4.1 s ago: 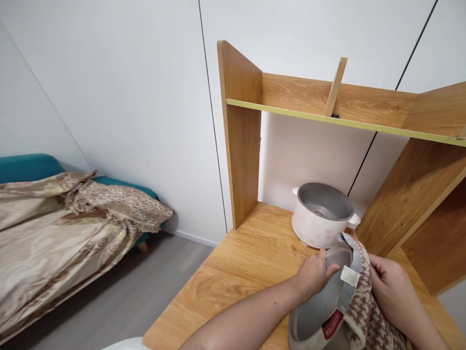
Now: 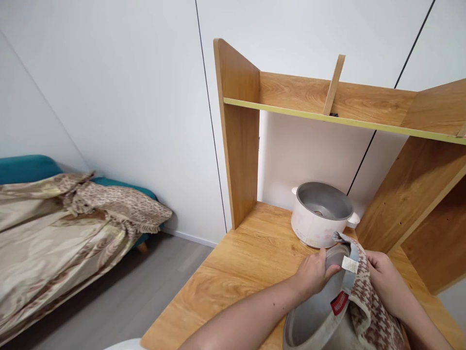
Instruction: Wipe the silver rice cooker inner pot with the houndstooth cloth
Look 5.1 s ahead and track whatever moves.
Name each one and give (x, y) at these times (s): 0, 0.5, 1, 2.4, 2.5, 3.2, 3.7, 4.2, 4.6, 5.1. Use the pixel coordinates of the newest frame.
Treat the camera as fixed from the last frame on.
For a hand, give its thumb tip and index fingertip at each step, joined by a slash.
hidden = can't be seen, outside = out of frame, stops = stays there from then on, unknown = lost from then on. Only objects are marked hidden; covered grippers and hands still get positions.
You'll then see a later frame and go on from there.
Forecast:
brown houndstooth cloth: (368, 297) (370, 297) (370, 296) (371, 296) (371, 296) (367, 300) (360, 302) (360, 303) (357, 304) (355, 299)
right hand: (348, 257)/(357, 277) (345, 257)/(356, 277) (344, 258)/(357, 275) (344, 259)/(349, 278) (344, 260)/(350, 279) (349, 261)/(356, 281) (355, 266)/(357, 285) (358, 267)/(356, 284) (358, 276)/(357, 288) (357, 281)/(358, 293)

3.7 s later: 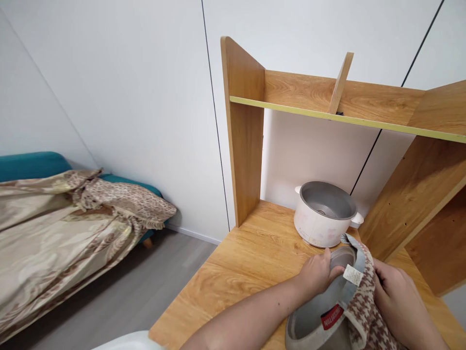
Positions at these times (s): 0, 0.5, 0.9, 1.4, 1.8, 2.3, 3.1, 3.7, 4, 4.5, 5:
silver rice cooker inner pot: (325, 309) (325, 310) (325, 307) (323, 308) (325, 309) (331, 311) (329, 313) (324, 306) (323, 303) (324, 302) (336, 312)
brown houndstooth cloth: (363, 301) (364, 302) (360, 303) (359, 298) (364, 301) (373, 296) (372, 298) (359, 302) (360, 296) (359, 296) (368, 301)
left hand: (342, 268)/(330, 256) (342, 266)/(331, 256) (341, 266)/(329, 256) (342, 268)/(340, 245) (344, 273)/(333, 259) (344, 278)/(336, 253) (344, 272)/(334, 257) (341, 267)/(329, 259) (339, 266)/(328, 257) (340, 268)/(330, 258) (341, 269)/(332, 256)
right hand: (359, 266)/(360, 284) (362, 267)/(359, 284) (362, 275)/(361, 287) (360, 280)/(362, 292) (356, 265)/(360, 286) (355, 255)/(359, 276) (352, 257)/(358, 279) (362, 274)/(359, 284) (362, 287)/(362, 298) (358, 291)/(362, 306) (359, 259)/(367, 281)

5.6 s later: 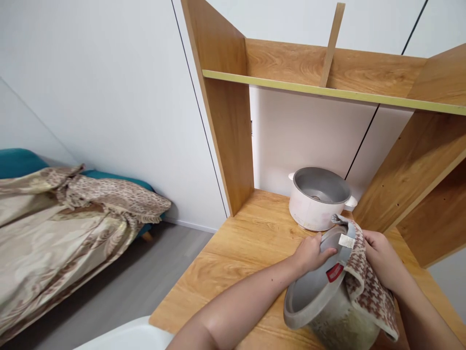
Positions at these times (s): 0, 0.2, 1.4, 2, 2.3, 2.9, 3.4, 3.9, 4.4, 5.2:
silver rice cooker inner pot: (331, 297) (332, 296) (332, 299) (333, 301) (332, 304) (336, 305) (336, 305) (336, 300) (336, 296) (336, 301)
right hand: (347, 234)/(355, 254) (346, 234)/(353, 254) (341, 237)/(347, 256) (339, 236)/(340, 253) (336, 238)/(336, 252) (336, 239)/(336, 253) (337, 241)/(335, 254) (345, 241)/(350, 258) (347, 237)/(348, 252) (341, 240)/(340, 253)

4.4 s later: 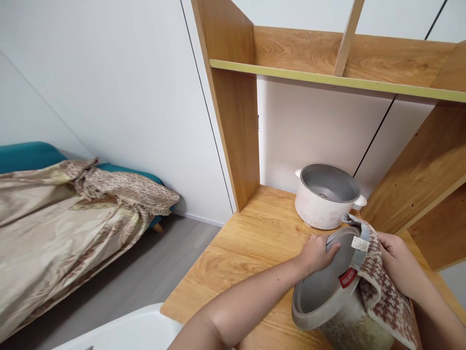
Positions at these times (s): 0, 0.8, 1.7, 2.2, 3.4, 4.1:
brown houndstooth cloth: (379, 279) (378, 284) (378, 276) (378, 276) (374, 282) (371, 286)
right hand: (357, 237)/(357, 252) (351, 239)/(349, 253) (349, 238)/(353, 254) (350, 238)/(353, 254) (359, 239)/(365, 261) (365, 244)/(366, 263)

